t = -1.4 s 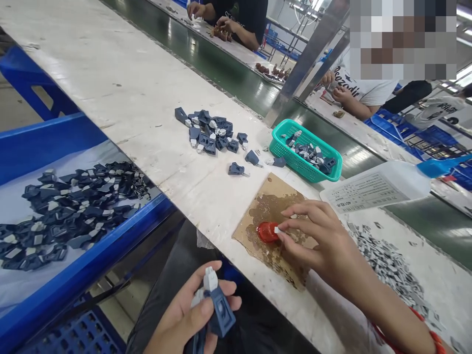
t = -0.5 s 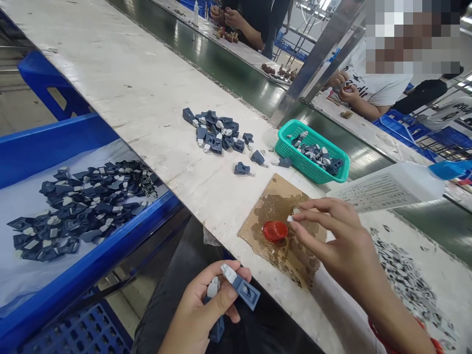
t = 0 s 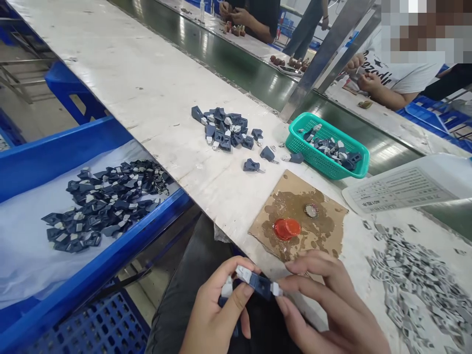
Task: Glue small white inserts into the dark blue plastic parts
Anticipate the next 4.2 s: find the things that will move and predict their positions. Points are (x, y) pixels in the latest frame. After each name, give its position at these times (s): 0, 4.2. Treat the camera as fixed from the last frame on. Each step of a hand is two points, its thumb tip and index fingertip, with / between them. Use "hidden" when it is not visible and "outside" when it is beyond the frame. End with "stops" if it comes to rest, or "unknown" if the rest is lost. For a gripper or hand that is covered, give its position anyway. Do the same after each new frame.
dark blue plastic part with white tip: (226, 295) (257, 292)
left hand: (252, 277)/(256, 270) (268, 291)/(250, 264)
right hand: (287, 296)/(283, 292) (367, 289)/(364, 286)

